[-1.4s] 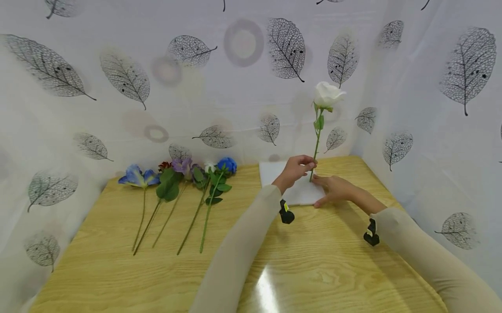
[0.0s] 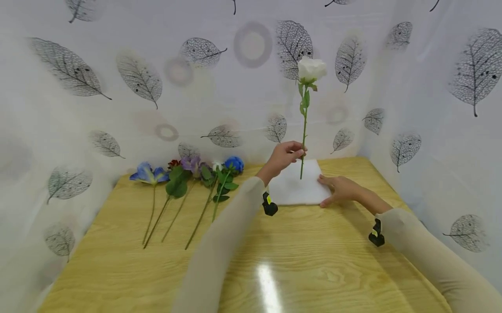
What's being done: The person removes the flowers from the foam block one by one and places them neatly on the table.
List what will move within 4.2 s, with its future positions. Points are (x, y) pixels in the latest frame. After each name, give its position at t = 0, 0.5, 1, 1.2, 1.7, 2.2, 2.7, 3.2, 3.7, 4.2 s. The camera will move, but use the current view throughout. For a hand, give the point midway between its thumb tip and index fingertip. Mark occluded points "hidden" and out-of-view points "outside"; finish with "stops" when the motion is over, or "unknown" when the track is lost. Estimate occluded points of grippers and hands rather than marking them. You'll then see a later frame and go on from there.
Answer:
white rose with green stem: (305, 113) (299, 118) (281, 134) (272, 138) (258, 154) (250, 168) (248, 179) (248, 186) (250, 189) (249, 192)
left hand: (305, 151) (292, 154) (276, 165) (269, 169) (253, 182) (245, 193) (245, 202) (246, 208) (248, 210) (246, 214)

